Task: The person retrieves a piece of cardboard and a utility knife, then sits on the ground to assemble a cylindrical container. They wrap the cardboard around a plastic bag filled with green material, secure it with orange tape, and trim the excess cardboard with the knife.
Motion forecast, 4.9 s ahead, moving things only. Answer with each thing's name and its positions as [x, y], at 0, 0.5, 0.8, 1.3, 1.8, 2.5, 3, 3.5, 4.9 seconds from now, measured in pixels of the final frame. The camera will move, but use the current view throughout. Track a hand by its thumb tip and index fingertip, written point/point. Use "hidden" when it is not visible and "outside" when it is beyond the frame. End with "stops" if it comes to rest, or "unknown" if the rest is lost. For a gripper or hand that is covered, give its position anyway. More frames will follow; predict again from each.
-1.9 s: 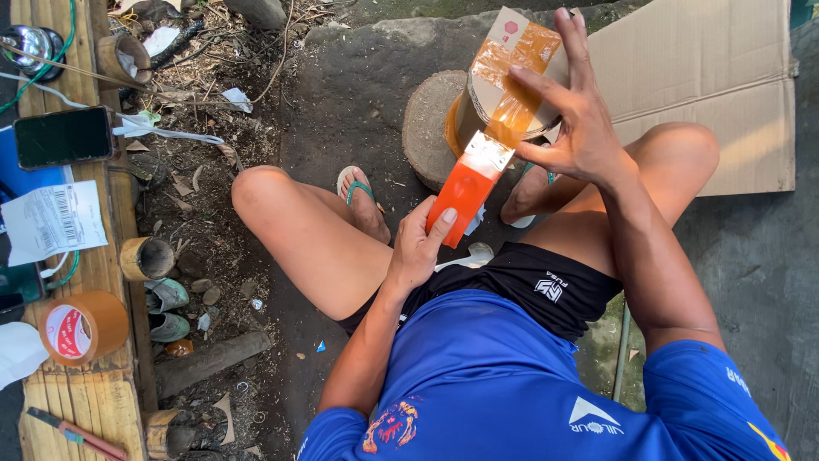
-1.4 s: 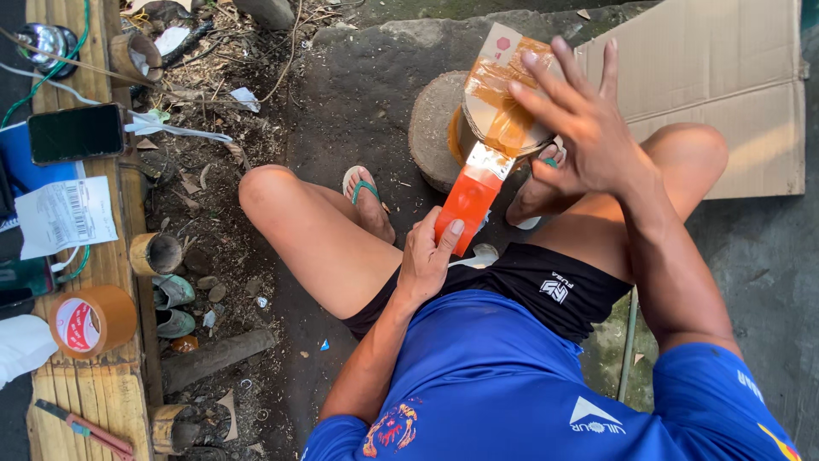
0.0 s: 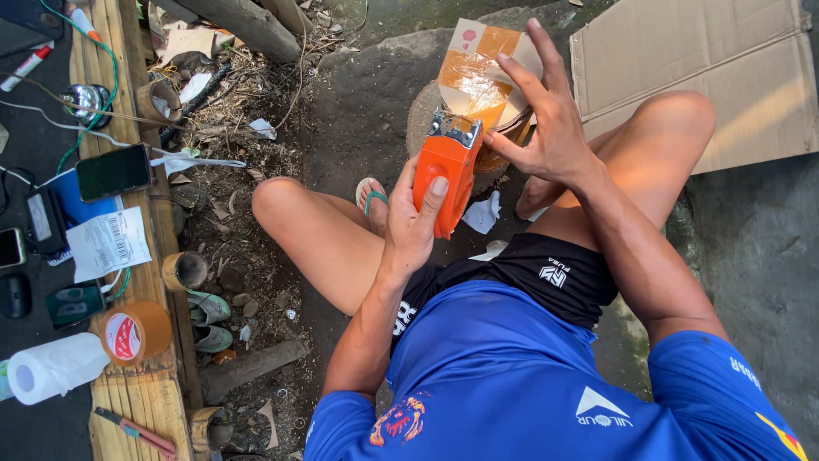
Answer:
orange tape dispenser: [447, 173] [451, 185] [451, 188] [455, 184] [456, 193] [462, 173] [460, 178] [453, 205] [415, 3]
taped cardboard cylinder: [486, 87] [486, 86] [482, 88] [487, 87] [487, 90] [477, 92] [484, 83] [493, 74] [480, 102]
left hand: [443, 184]/[441, 151] [449, 193]/[448, 163] [448, 196]/[448, 168] [454, 197]/[453, 164] [454, 201]/[456, 175] [461, 183]/[445, 151] [461, 181]/[444, 164] [469, 191]/[443, 166] [442, 29]/[468, 43]
right hand: [487, 137]/[499, 62] [499, 132]/[497, 68] [502, 139]/[496, 76] [506, 134]/[501, 76] [506, 135]/[503, 87] [470, 132]/[490, 78] [466, 136]/[558, 59] [468, 141]/[527, 74] [541, 74]/[525, 34]

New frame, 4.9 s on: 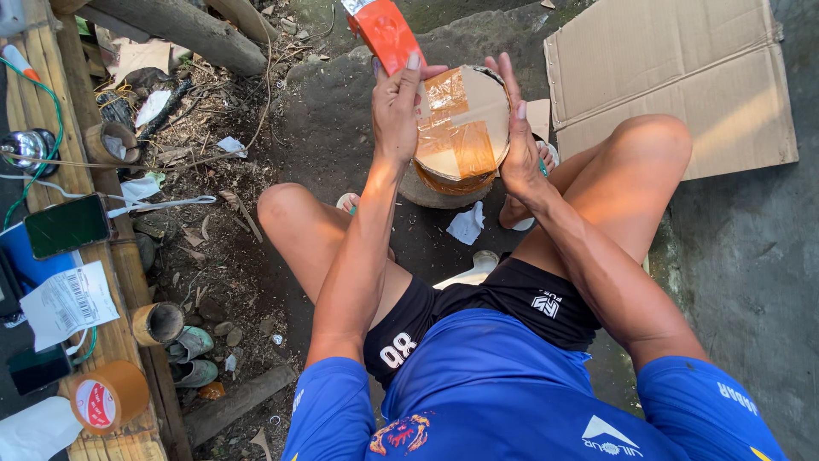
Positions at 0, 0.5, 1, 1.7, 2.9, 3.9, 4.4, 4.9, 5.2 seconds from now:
orange tape dispenser: [384, 32] [336, 108] [329, 96] [369, 130] [371, 153] stops
taped cardboard cylinder: [458, 131] [448, 132] [435, 114] [448, 120] [433, 117] [442, 103] [461, 81] [464, 74] [461, 74]
pink-handled utility knife: outside outside outside outside outside [305, 251] [441, 81] [470, 92] [471, 78]
left hand: [414, 58]/[442, 67] [376, 119]/[402, 100] [359, 120]/[378, 89] [389, 129]/[390, 107] [138, 408]/[95, 451] outside/[106, 452] [424, 111]/[424, 102] [457, 118]/[449, 95] [458, 110]/[442, 83]
right hand: [520, 104]/[501, 60] [458, 60]/[432, 76] [439, 47]/[419, 54] [469, 52]/[447, 53] [447, 134]/[447, 57] [445, 113]/[445, 31] [490, 51]/[485, 1] [500, 39]/outside [496, 35]/[487, 0]

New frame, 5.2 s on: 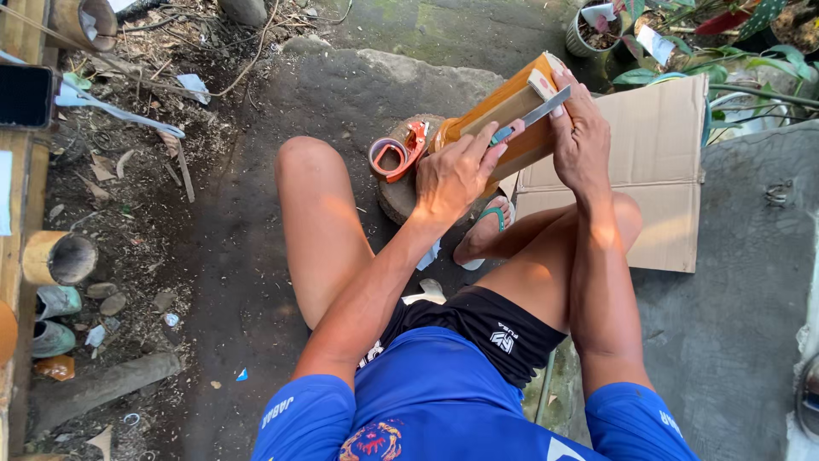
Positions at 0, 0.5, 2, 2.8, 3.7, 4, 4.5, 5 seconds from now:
taped cardboard cylinder: [509, 122] [510, 129] [505, 164] [491, 174] [490, 180] [494, 181] [500, 187] [502, 176]
pink-handled utility knife: [514, 128] [515, 132] [452, 131] [459, 104] [462, 115] [462, 117] [476, 137] [465, 118]
left hand: [500, 151]/[493, 123] [503, 153]/[496, 120] [480, 150]/[465, 121] [465, 132]/[469, 102] [465, 139]/[473, 113] [465, 143]/[471, 113] [485, 165]/[484, 136] [474, 149]/[474, 134]
right hand: [555, 104]/[555, 73] [548, 119]/[544, 90] [527, 167]/[562, 116] [500, 151]/[522, 121] [496, 146]/[504, 130] [494, 138]/[508, 125] [501, 139]/[513, 131] [548, 166]/[565, 143]

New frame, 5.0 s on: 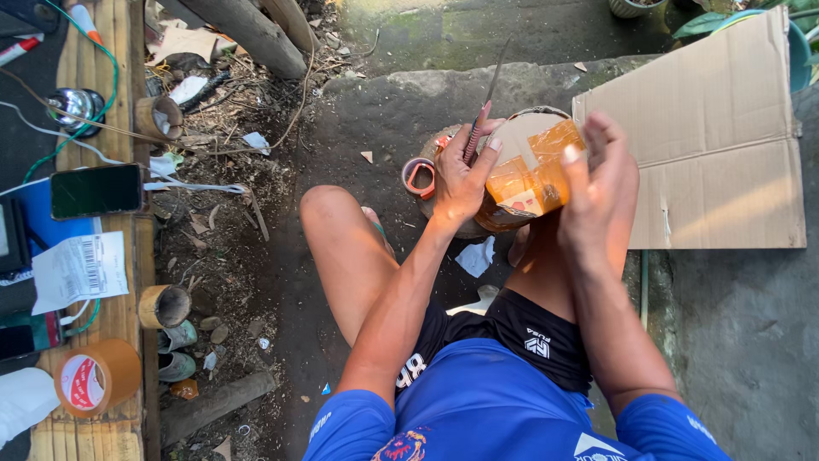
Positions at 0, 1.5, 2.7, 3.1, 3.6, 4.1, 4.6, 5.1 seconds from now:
taped cardboard cylinder: [529, 166] [526, 175] [529, 172] [532, 166] [540, 165] [545, 164] stops
pink-handled utility knife: [484, 115] [457, 157] [463, 149] [467, 143] [475, 139] [475, 134] [485, 143] [493, 159]
left hand: [496, 145]/[495, 129] [492, 188]/[459, 148] [484, 178]/[465, 144] [493, 174]/[470, 137] [498, 171]/[475, 133] [500, 166]/[485, 129] [506, 169]/[492, 135] [511, 196]/[489, 144]
right hand: [571, 147]/[589, 119] [511, 218]/[525, 132] [518, 204]/[539, 122] [518, 201]/[540, 117] [509, 199]/[530, 125] [523, 186]/[541, 155] [529, 183]/[533, 144] [527, 189]/[532, 146]

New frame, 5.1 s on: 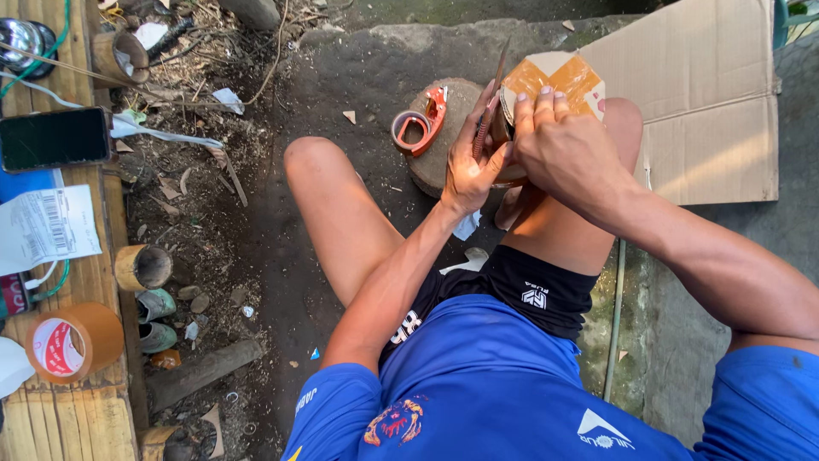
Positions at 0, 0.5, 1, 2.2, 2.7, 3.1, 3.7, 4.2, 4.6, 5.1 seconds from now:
orange tape dispenser: [418, 124] [418, 124] [418, 124] [418, 124] [418, 117] [408, 111] [480, 259] [499, 251] [489, 204] [482, 202]
taped cardboard cylinder: [548, 108] [543, 106] [533, 112] [525, 121] stops
pink-handled utility knife: [490, 105] [485, 91] [473, 86] hidden [450, 146] stops
left hand: [509, 143]/[487, 89] [510, 133]/[484, 81] [507, 137]/[485, 81] [459, 111]/[456, 98] [433, 136]/[413, 122] [390, 136]/[383, 142] [457, 287]/[439, 262] [476, 282]/[453, 264] [470, 219]/[454, 220] [464, 215]/[456, 227]
right hand: [526, 136]/[533, 89] [528, 140]/[528, 96] [509, 160]/[544, 83] [516, 171]/[531, 113] [516, 175]/[531, 111] [564, 144]/[572, 96] [523, 223]/[506, 211] [544, 189]/[539, 188] [549, 98]/[562, 87] [530, 174]/[528, 104]

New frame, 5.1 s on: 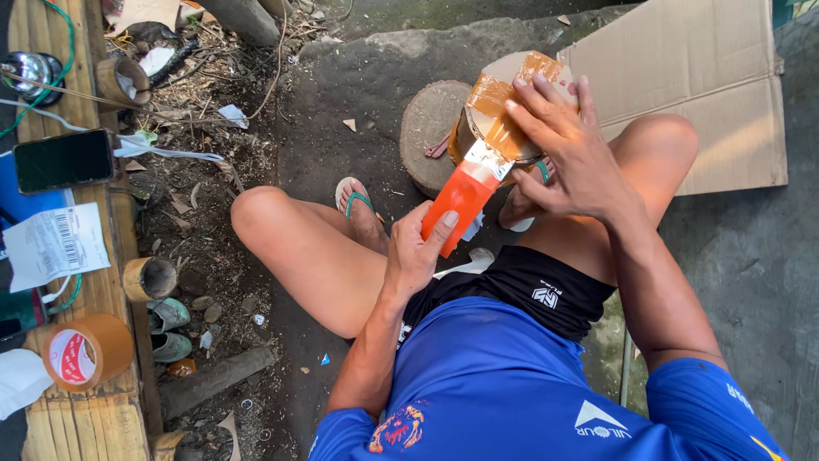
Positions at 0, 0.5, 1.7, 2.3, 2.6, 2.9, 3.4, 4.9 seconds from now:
orange tape dispenser: [463, 196] [466, 207] [458, 208] [427, 205] [427, 200] [427, 199] [458, 243] [484, 164]
left hand: [454, 212]/[449, 224] [457, 227]/[446, 235] [460, 228]/[439, 219] [426, 211]/[409, 228] [418, 206]/[422, 218] [417, 211]/[427, 219] [450, 276]/[435, 261] [478, 193]/[459, 201]
right hand: [519, 168]/[512, 99] [499, 171]/[499, 116] [477, 158]/[501, 109] [486, 163]/[495, 110] [501, 162]/[535, 74] [506, 164]/[551, 52] [560, 166]/[543, 152] [566, 16]/outside

